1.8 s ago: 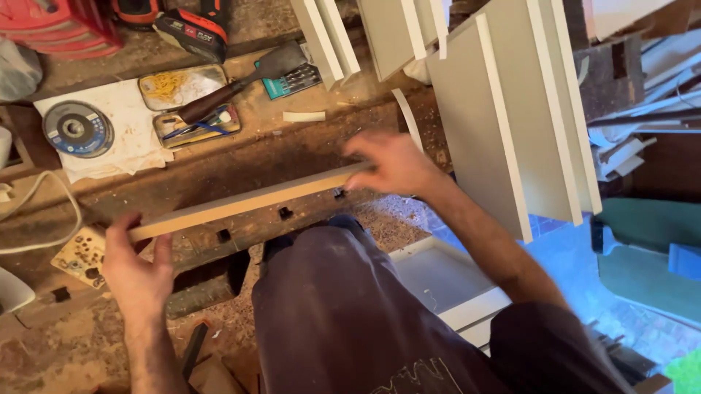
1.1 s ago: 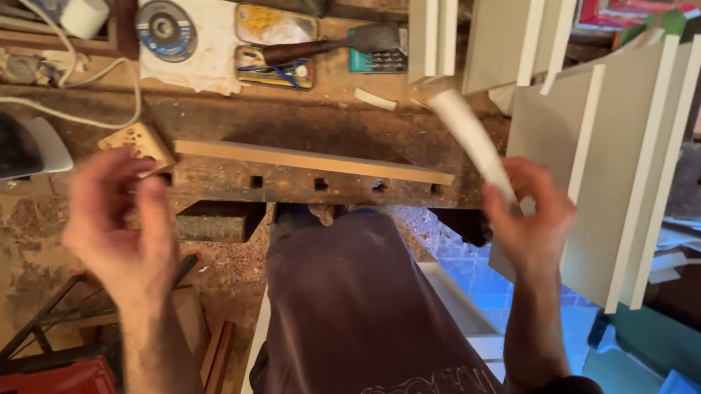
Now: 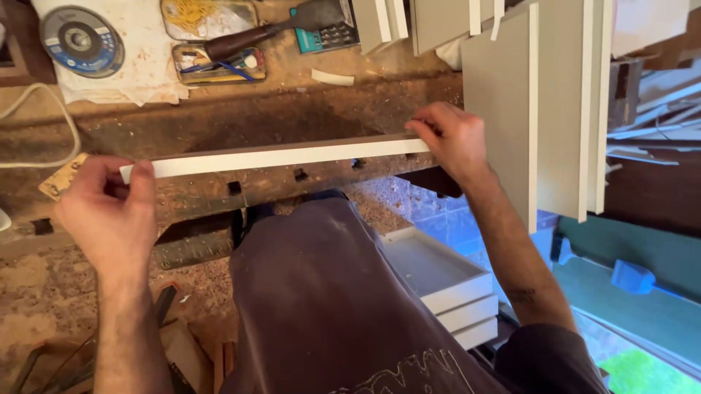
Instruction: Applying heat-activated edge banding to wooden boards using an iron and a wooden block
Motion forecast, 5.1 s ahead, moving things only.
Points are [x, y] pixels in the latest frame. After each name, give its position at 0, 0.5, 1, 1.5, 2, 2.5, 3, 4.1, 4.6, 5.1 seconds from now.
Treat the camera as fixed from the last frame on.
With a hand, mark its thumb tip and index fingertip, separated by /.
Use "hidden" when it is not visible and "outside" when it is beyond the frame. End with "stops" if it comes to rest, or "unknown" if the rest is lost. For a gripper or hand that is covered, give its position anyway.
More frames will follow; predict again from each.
wooden board: [290, 147] hidden hidden hidden hidden hidden hidden hidden hidden [323, 149]
white edge banding strip: [285, 156] [294, 155] [276, 159] [277, 162] [288, 163] [273, 162] [254, 170] [262, 170] [286, 165] [320, 153]
teal and white clothes iron: outside outside outside outside outside outside outside outside [72, 189] [58, 188]
left hand: [140, 168]/[139, 172] [155, 160]/[141, 167] [144, 162]/[132, 163] [143, 164]/[134, 165] [147, 163]/[138, 168] [129, 163]/[128, 168] [104, 188]/[109, 194] outside [93, 218]/[74, 186] [139, 204]/[137, 168]
right hand: [408, 124]/[418, 124] [403, 117]/[421, 119] [282, 168]/[282, 154] [219, 176]/[213, 176] [232, 181]/[225, 174] [218, 176]/[212, 174] [210, 179]/[208, 178] [214, 180]/[211, 176] [224, 179]/[226, 177] [255, 169]/[252, 165]

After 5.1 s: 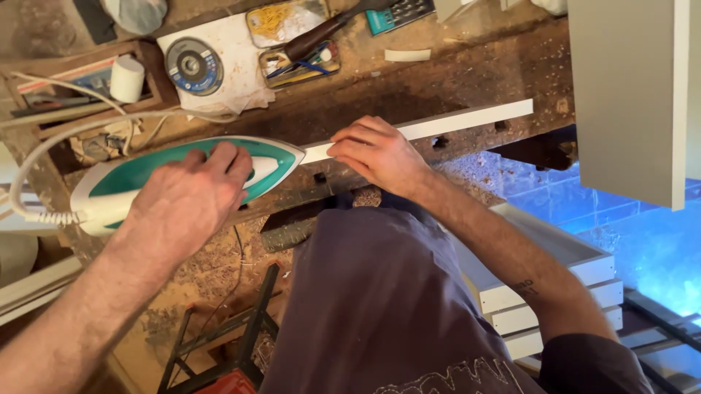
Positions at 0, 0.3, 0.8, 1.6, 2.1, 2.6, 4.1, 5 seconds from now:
wooden board: [400, 127] [431, 118] [416, 123] [472, 111] [506, 106] [529, 104] hidden hidden
white edge banding strip: [396, 134] [406, 128] [414, 128] [470, 118] [505, 113] [528, 109] [387, 154] [363, 163]
teal and white clothes iron: [186, 184] [213, 171] [266, 154] [355, 135] [404, 128] [433, 125] [521, 110] [517, 115]
left hand: [242, 196]/[237, 165] [264, 185]/[265, 151] [297, 165]/[318, 133] [374, 141]/[403, 117] [425, 127]/[446, 111] [454, 126]/[477, 106] [545, 132]/[576, 91] [546, 134]/[571, 98]
right hand: [334, 156]/[331, 152] [369, 147]/[366, 140] [419, 136]/[416, 130] [485, 120]/[487, 121] [521, 114]/[522, 117] [544, 112]/[549, 113] [528, 114]/[532, 100] [520, 114]/[516, 108]

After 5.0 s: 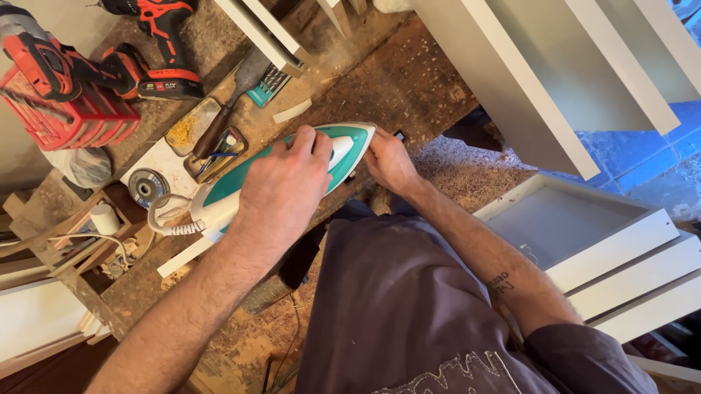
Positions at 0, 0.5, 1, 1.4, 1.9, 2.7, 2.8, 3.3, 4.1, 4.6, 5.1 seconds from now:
white edge banding strip: [184, 257] [183, 260] [185, 259] [184, 260] [185, 260] [183, 259] [185, 259] [181, 259] [170, 259] [341, 144] [333, 149]
teal and white clothes iron: [282, 175] [282, 177] [285, 177] [286, 175] [286, 175] [282, 175] [282, 176] [274, 180] [251, 190] [233, 202] [217, 214]
left hand: [323, 178]/[314, 144] [323, 180]/[315, 144] [324, 180]/[316, 146] [323, 180]/[316, 144] [325, 181]/[318, 147] [321, 180]/[314, 144] [321, 181]/[314, 145] [313, 181]/[306, 148] [292, 192]/[282, 159] [275, 199]/[263, 170] [260, 211]/[245, 181]
right hand: [356, 142]/[350, 138] [357, 144]/[351, 138] [357, 145]/[351, 135] [358, 144]/[352, 134] [357, 145]/[352, 134] [356, 144]/[350, 135] [356, 145]/[352, 136] [353, 143]/[346, 134] [342, 149]/[343, 139] stops

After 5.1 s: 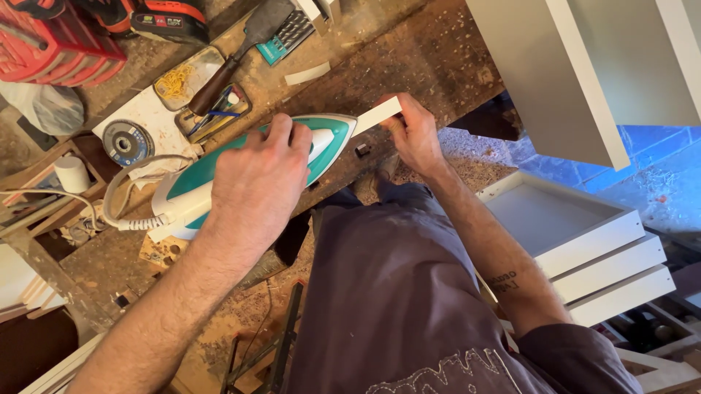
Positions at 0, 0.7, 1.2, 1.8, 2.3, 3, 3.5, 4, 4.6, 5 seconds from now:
wooden board: hidden [338, 131] [325, 139] [304, 148] [286, 160] [284, 166] [287, 162] [293, 157] [298, 148] [369, 187]
white edge banding strip: [370, 117] [345, 133] [331, 142] [308, 154] [290, 162] [284, 166] [287, 162] [293, 157] [295, 138] [374, 162]
teal and white clothes iron: [252, 173] [223, 188] [191, 206] [142, 232] [117, 253] [85, 281] [64, 295] [62, 304] [34, 360] [68, 315]
left hand: [297, 175]/[290, 138] [270, 190]/[262, 153] [241, 188]/[232, 171] [184, 208]/[183, 198] [158, 229]/[156, 219] [122, 253]/[120, 243] [100, 270]/[95, 256] [109, 291]/[83, 266] [60, 360]/[26, 346] [90, 315]/[42, 308]
right hand: [382, 114]/[383, 108] [379, 114]/[379, 107] [374, 116]/[373, 107] [378, 115]/[374, 105] [373, 117]/[372, 106] [373, 119]/[372, 106] [373, 119]/[371, 106] [375, 117]/[374, 106] [364, 128]/[370, 109] [383, 198]/[392, 163]

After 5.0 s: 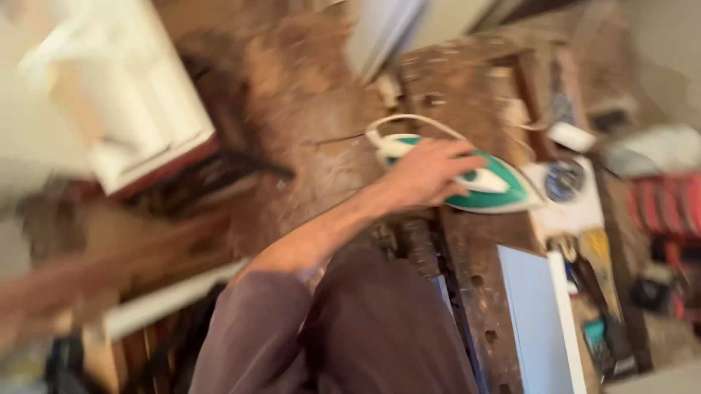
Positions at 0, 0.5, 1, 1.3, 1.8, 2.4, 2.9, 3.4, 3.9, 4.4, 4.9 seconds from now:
wooden board: [533, 323] [493, 244] [491, 254] [495, 250] [553, 280] [505, 236] [498, 253] [509, 255] [506, 255] [507, 255] [508, 247]
white edge banding strip: [567, 323] [508, 240] [495, 248] [495, 249] [552, 281] [506, 235] [504, 250] [519, 258] [516, 260] [510, 256] [508, 246]
teal and white clothes iron: [460, 175] [323, 193] [409, 146] [423, 153] [489, 215] [597, 291] [389, 49] [284, 61] [285, 77] stops
wooden block with drilled holes: [369, 158] [369, 158] [369, 158] [369, 158] [369, 158] [369, 158] [369, 158] [369, 158] [369, 158] [370, 153] [421, 162]
left hand: [461, 190]/[480, 163] [375, 223]/[385, 188] [478, 194]/[499, 179] [510, 208]/[526, 196] [591, 283]/[616, 269] [696, 353]/outside [501, 75]/[496, 24] [293, 38]/[286, 17] [297, 59]/[294, 34] [402, 172]/[403, 121] [472, 195]/[498, 146]
right hand: [547, 342]/[570, 335] [556, 311]/[573, 302] [560, 302]/[569, 300] [562, 302]/[571, 299] [583, 306]/[587, 301] [576, 299]/[582, 293] [561, 300]/[569, 298] [562, 287]/[568, 282] [561, 291]/[570, 284] [563, 289]/[570, 286] [579, 298]/[590, 291]

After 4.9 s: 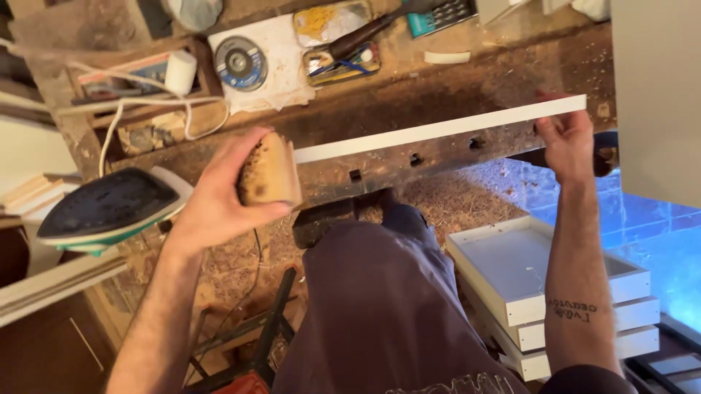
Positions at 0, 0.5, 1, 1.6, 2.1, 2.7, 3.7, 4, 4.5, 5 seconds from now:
wooden board: [433, 131] [451, 128] [449, 127] [450, 134] [451, 131] [446, 129] [431, 133] [438, 135] [433, 133] [422, 134]
white edge banding strip: [433, 130] [450, 133] [448, 132] [452, 139] [449, 137] [444, 135] [431, 133] [437, 141] [431, 139] [422, 138]
wooden block with drilled holes: [268, 171] [353, 161] [528, 122] [247, 211] [369, 150] [531, 123] [270, 166] [344, 163] [532, 125] [285, 169]
left hand: [286, 213]/[267, 133] [415, 187]/[424, 109] [585, 140]/[640, 59] [301, 218]/[266, 158] [440, 176]/[439, 98] [586, 146]/[622, 64] [308, 197]/[297, 117] [400, 188]/[402, 107] [588, 141]/[640, 62] [342, 202]/[327, 127]
right hand: [537, 116]/[543, 98] [550, 110]/[554, 97] [556, 115]/[562, 100] [561, 109]/[561, 98] [556, 114]/[557, 101] [562, 119]/[565, 107] [551, 113]/[547, 105] [549, 115]/[548, 108] [531, 120]/[538, 107] [543, 112]/[541, 103]

